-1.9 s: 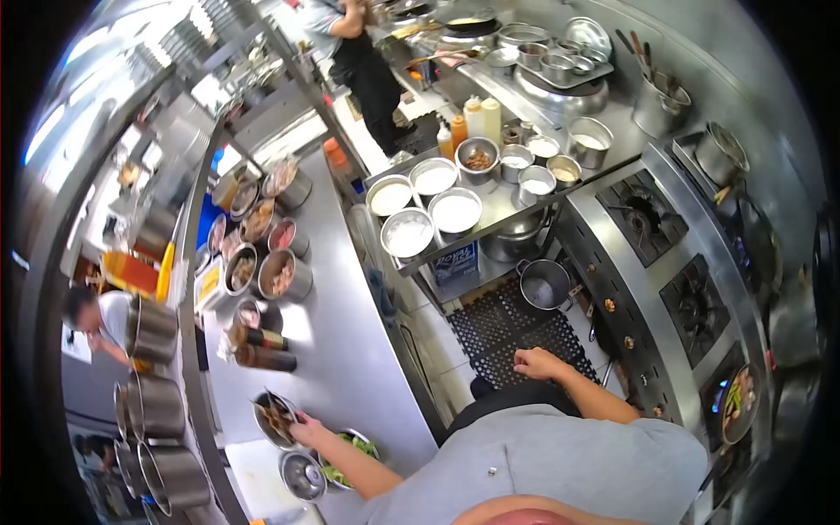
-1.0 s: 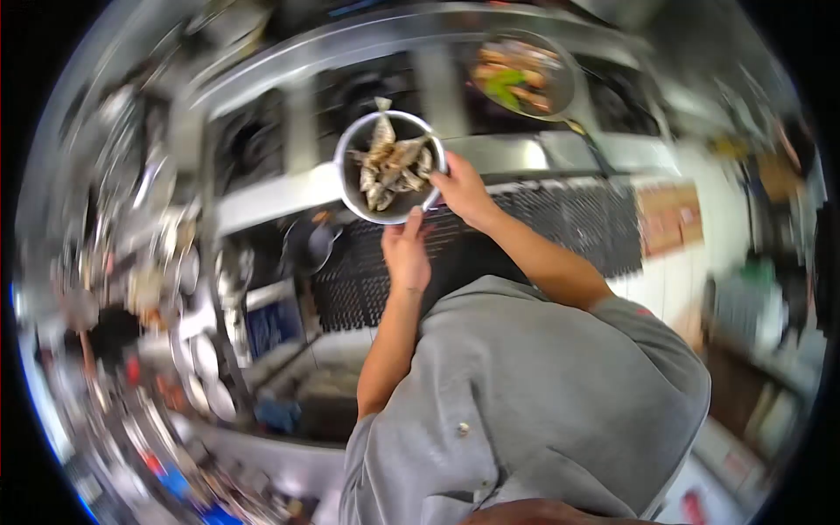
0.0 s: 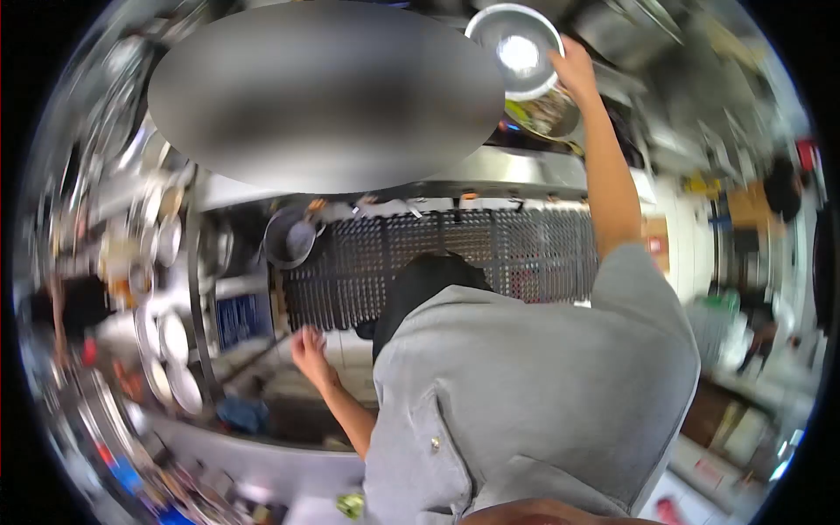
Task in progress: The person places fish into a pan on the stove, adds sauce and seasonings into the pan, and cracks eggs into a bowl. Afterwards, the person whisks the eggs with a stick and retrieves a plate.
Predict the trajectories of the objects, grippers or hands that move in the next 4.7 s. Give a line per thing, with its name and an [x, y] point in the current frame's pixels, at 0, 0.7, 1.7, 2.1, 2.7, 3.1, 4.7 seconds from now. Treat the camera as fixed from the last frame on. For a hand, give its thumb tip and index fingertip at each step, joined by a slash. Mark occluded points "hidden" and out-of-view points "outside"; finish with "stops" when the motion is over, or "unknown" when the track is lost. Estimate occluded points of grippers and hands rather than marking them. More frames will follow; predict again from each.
large steel mixing bowl: [514, 51] outside outside stops
left hand: [305, 329]/[307, 330] outside outside outside [218, 385]/[225, 379] [314, 268]/[320, 273] unknown
right hand: [551, 51]/[550, 45] [261, 439]/[262, 433] [254, 407]/[250, 401] [128, 466]/[127, 479] [322, 339]/[321, 328] [399, 301]/[402, 291] [161, 264]/[156, 260]

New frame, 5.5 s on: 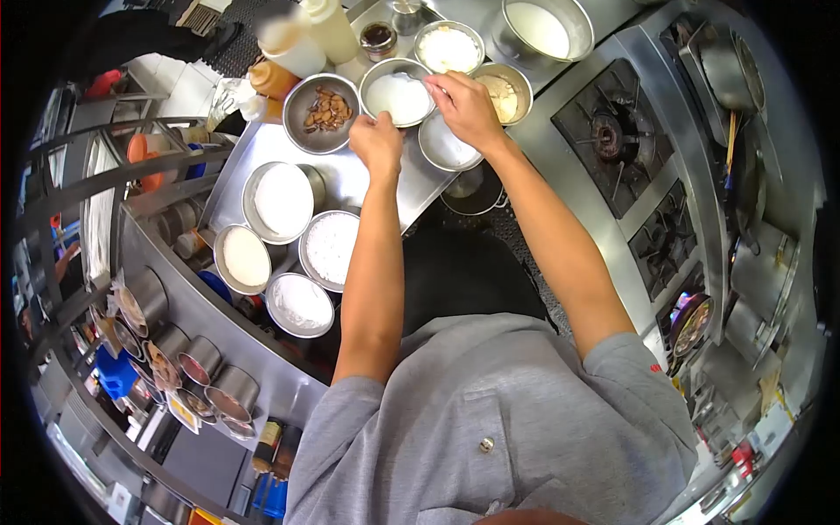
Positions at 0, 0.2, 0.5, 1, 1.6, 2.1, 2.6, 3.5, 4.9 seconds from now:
steel cup of off-white seasoning: [396, 93] [395, 91] [451, 139] [524, 232] [484, 209] [472, 196] [464, 188] [448, 170] [419, 188]
long metal spoon: [416, 79] [426, 72] [504, 140] [563, 241] [525, 216] [509, 202] [500, 193] [483, 179] [443, 193]
left hand: [383, 115]/[385, 127] [374, 118]/[374, 132] [418, 164]/[410, 177] [497, 236]/[482, 237] [453, 215]/[441, 210] [439, 200]/[428, 198] [427, 194]/[422, 189] [410, 178]/[399, 182] [384, 199]/[377, 202]
right hand: [431, 87]/[429, 82] [444, 90]/[442, 79] [532, 122]/[519, 123] [592, 221]/[578, 220] [564, 204]/[547, 207] [549, 189]/[534, 193] [540, 182]/[529, 185] [524, 178]/[512, 176] [496, 170]/[485, 171]

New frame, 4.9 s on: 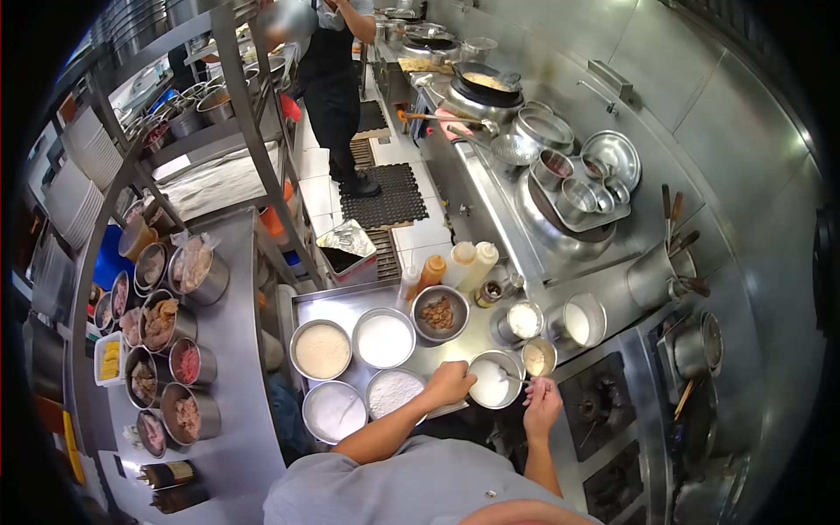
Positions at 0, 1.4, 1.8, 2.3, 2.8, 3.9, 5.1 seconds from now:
steel cup of off-white seasoning: [493, 379] [510, 387] [509, 391] [506, 389] [508, 390] [513, 400] [513, 400]
long metal spoon: [517, 379] [533, 388] [532, 392] [529, 388] [531, 388] [538, 400] [537, 402]
left hand: [475, 375]/[464, 377] [492, 380]/[482, 380] [492, 384]/[482, 384] [487, 384]/[480, 384] [490, 384]/[482, 384] [496, 393]/[487, 394] [496, 393]/[486, 395]
right hand: [542, 379]/[533, 381] [555, 388]/[546, 391] [554, 392]/[544, 395] [550, 388]/[542, 392] [553, 388]/[544, 392] [556, 401]/[549, 403] [557, 402]/[548, 403]

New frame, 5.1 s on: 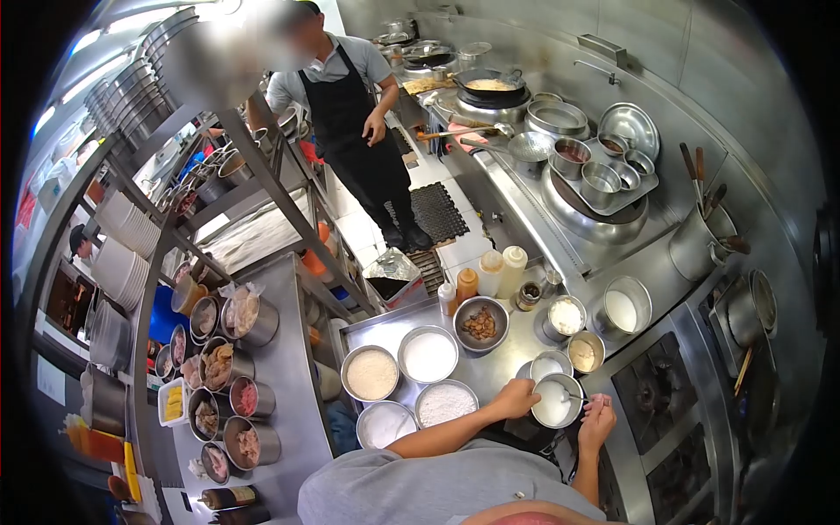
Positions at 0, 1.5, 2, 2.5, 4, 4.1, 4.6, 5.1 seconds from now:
steel cup of off-white seasoning: [556, 400] [566, 407] [567, 407] [570, 412] outside outside hidden hidden
long metal spoon: [580, 399] hidden [589, 409] [593, 416] hidden outside hidden hidden
left hand: [537, 395]/[529, 398] [542, 402]/[535, 403] [546, 401]/[535, 404] [550, 407]/[542, 408] outside outside outside unknown

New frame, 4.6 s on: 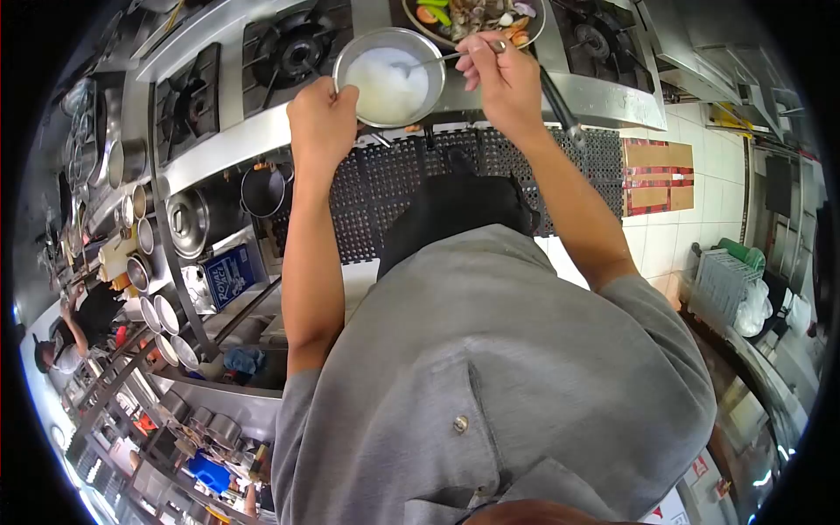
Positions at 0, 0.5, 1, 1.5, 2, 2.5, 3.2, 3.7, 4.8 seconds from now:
steel cup of off-white seasoning: [388, 77] [421, 43] [421, 48] [437, 61] [443, 62] [311, 169] [133, 247] stops
steel cup of white seasoning: [146, 235] [146, 235] [146, 235] [146, 235] [146, 235] [146, 235] [146, 235] [137, 256] [365, 14]
long metal spoon: [444, 58] [463, 16] outside [500, 29] [503, 28] outside [187, 93] [126, 166] outside
left hand: [350, 90]/[341, 107] [384, 48]/[375, 66] [395, 55]/[393, 75] [407, 69]/[402, 90] [413, 74]/[407, 92] [293, 199]/[302, 199] [135, 258]/[141, 262] [143, 271]/[147, 273] [323, 17]/[306, 27]
right hand: [472, 42]/[462, 49] outside/[488, 2] outside [527, 16]/[515, 21] [551, 11]/[535, 18] outside [171, 88]/[191, 75] [111, 153]/[119, 149] outside

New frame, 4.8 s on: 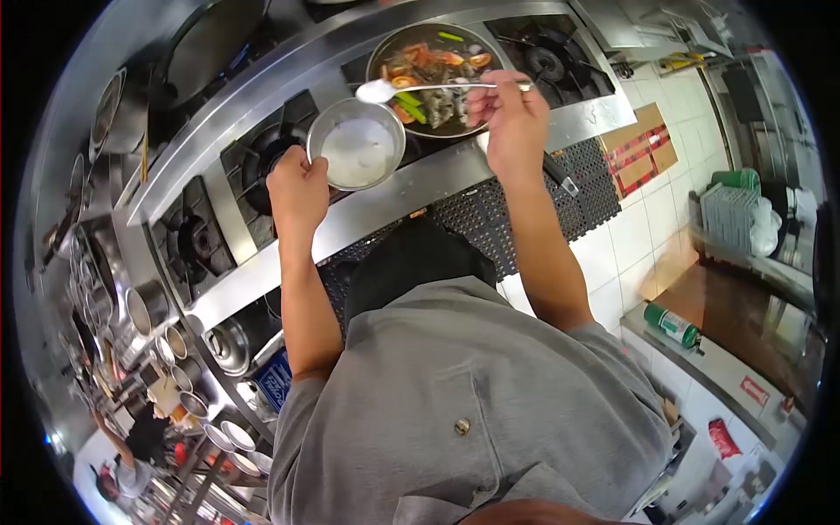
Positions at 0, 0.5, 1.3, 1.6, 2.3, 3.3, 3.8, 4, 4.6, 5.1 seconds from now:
steel cup of white seasoning: [356, 144] [292, 219] [196, 372] stops
steel cup of yellow powder: [176, 341] [176, 341] [176, 341] [177, 342] [204, 362] [307, 388] [322, 356] [349, 316] [385, 261] [399, 194]
long metal spoon: [440, 87] [413, 122] [216, 284] [204, 294] [198, 342] [300, 392] [317, 347] [364, 311] [426, 234] [456, 125]
left hand: [319, 161]/[306, 176] [271, 250]/[273, 255] [200, 384]/[205, 381] [184, 344]/[191, 344] [212, 377]/[217, 376] [311, 394]/[315, 393] [323, 373]/[330, 374] [343, 339]/[350, 344] [370, 289]/[372, 301] [376, 222]/[380, 237]
right hand: [504, 73]/[489, 77] [468, 113]/[453, 112] [208, 268]/[212, 270] [194, 281]/[199, 282] [177, 334]/[185, 331] [286, 385]/[288, 380] [328, 336]/[322, 336] [374, 305]/[369, 305] [436, 204]/[432, 216] [498, 93]/[488, 102]

